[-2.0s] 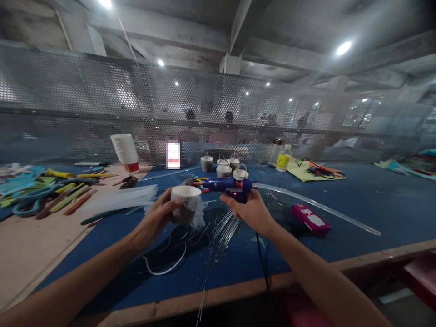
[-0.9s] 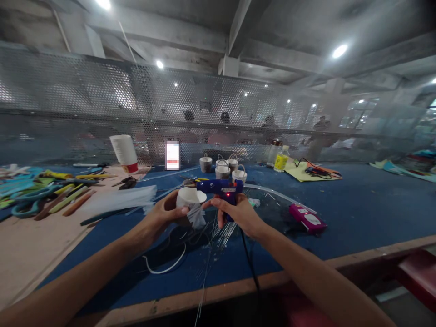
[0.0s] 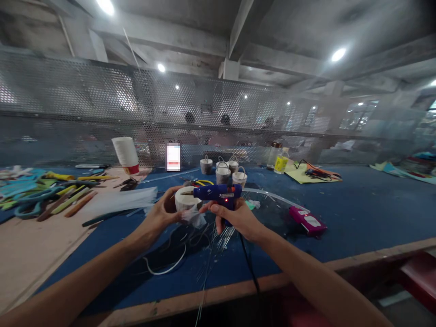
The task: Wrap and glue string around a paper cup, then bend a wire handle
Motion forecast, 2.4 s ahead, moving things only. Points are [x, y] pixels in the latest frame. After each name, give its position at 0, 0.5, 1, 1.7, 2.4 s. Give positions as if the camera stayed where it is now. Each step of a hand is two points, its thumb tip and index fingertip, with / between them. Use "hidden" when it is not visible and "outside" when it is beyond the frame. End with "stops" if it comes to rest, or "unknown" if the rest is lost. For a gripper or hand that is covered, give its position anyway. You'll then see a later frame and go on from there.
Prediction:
string-wrapped paper cup: [187, 203] [175, 190] stops
left hand: [191, 211]/[187, 190] [185, 202]/[169, 178] [184, 203]/[164, 179] [176, 201]/[166, 179] [176, 200]/[168, 179]
right hand: [211, 205]/[204, 213] [216, 201]/[223, 211] [214, 208]/[218, 207] stops

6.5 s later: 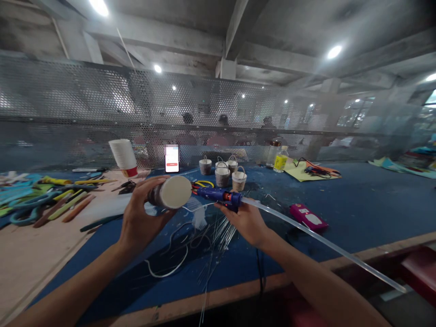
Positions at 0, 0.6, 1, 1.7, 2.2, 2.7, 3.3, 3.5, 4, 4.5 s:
string-wrapped paper cup: [172, 193] [171, 191] [170, 191] [171, 191] [174, 192] [176, 194] [185, 203] [185, 204] [186, 208] [187, 210]
blue hot glue gun: [220, 196] [218, 200] [217, 202] [219, 197] [222, 195] [223, 195] [226, 184] [222, 187] [226, 179] [225, 182]
white string: [172, 271] [172, 271] [172, 271] [172, 271] [172, 271] [172, 271] [172, 271] [176, 270] [183, 268] [185, 266]
left hand: [179, 205]/[163, 180] [178, 201]/[160, 176] [180, 202]/[160, 178] [181, 203]/[162, 179] [183, 204]/[165, 180] [184, 204]/[170, 181] [191, 208]/[183, 191] [190, 209]/[183, 192] [186, 210]/[189, 194] [183, 210]/[191, 197]
right hand: [219, 206]/[220, 201] [215, 210]/[220, 205] [215, 212]/[217, 205] [217, 206]/[220, 202] [219, 204]/[221, 200] [218, 204]/[219, 203] [211, 200]/[212, 201] [204, 205]/[210, 206] [210, 196]/[215, 198] [210, 198]/[214, 200]

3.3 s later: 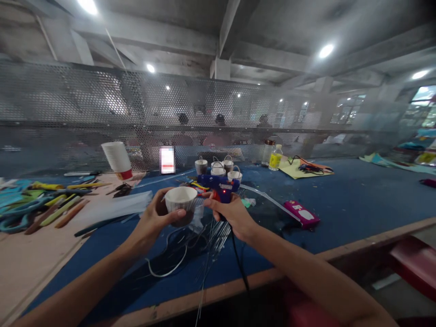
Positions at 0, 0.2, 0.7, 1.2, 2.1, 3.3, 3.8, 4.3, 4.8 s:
string-wrapped paper cup: [181, 204] [181, 205] [181, 209] [182, 210] [187, 213] [170, 202] [172, 202] [174, 203] [177, 206]
blue hot glue gun: [220, 184] [217, 187] [220, 179] [219, 182] [216, 184] [206, 204] [208, 203] [206, 207] [207, 211]
white string: [172, 270] [173, 269] [179, 267] stops
left hand: [186, 209]/[178, 192] [185, 210]/[178, 193] [181, 211]/[184, 195] [178, 211]/[186, 198] [184, 211]/[195, 202] [186, 208]/[174, 195] [186, 211]/[174, 194] [186, 210]/[173, 194] [188, 216]/[178, 196]
right hand: [205, 200]/[207, 201] [199, 205]/[205, 206] [204, 196]/[210, 198] [205, 199]/[209, 199] [200, 200]/[206, 203] [199, 214]/[206, 213] [203, 213]/[210, 210] [202, 219]/[211, 215] [205, 221]/[215, 217]

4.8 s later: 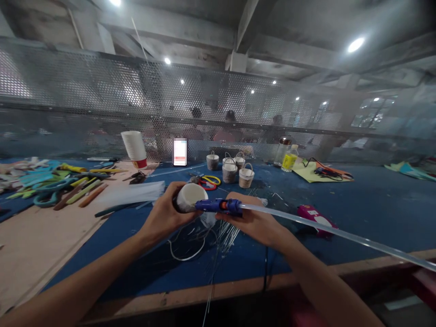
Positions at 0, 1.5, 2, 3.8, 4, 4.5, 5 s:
right hand: [219, 217]/[228, 213] [218, 217]/[225, 214] [219, 217]/[230, 216] [230, 219]/[229, 214] [231, 219]/[228, 215] [230, 218]/[232, 216] [229, 214]/[234, 212]

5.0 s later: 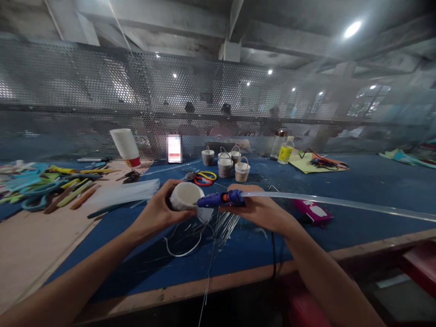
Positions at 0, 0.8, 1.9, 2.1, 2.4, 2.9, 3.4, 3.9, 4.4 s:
blue hot glue gun: [222, 199] [222, 199] [222, 201] [222, 201] [223, 201] [223, 201] [223, 202] [222, 202] [226, 191]
right hand: [222, 209]/[229, 206] [221, 208]/[229, 206] [225, 211]/[226, 210] [225, 212]/[227, 209] [225, 212]/[227, 210] [224, 212]/[227, 211] [225, 212]/[225, 209] [222, 215]/[228, 210] [225, 205]/[228, 196]

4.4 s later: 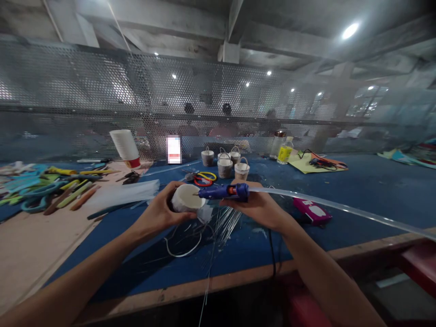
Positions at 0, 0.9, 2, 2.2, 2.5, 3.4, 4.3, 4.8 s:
blue hot glue gun: [225, 192] [220, 200] [218, 205] [218, 205] [218, 205] [217, 206] [218, 201] [217, 201]
right hand: [224, 205]/[227, 196] [218, 213]/[226, 208] [217, 216]/[226, 212] [217, 216]/[225, 212] [217, 216]/[226, 213] [217, 218]/[223, 213] [216, 214]/[221, 209] [217, 213]/[222, 209]

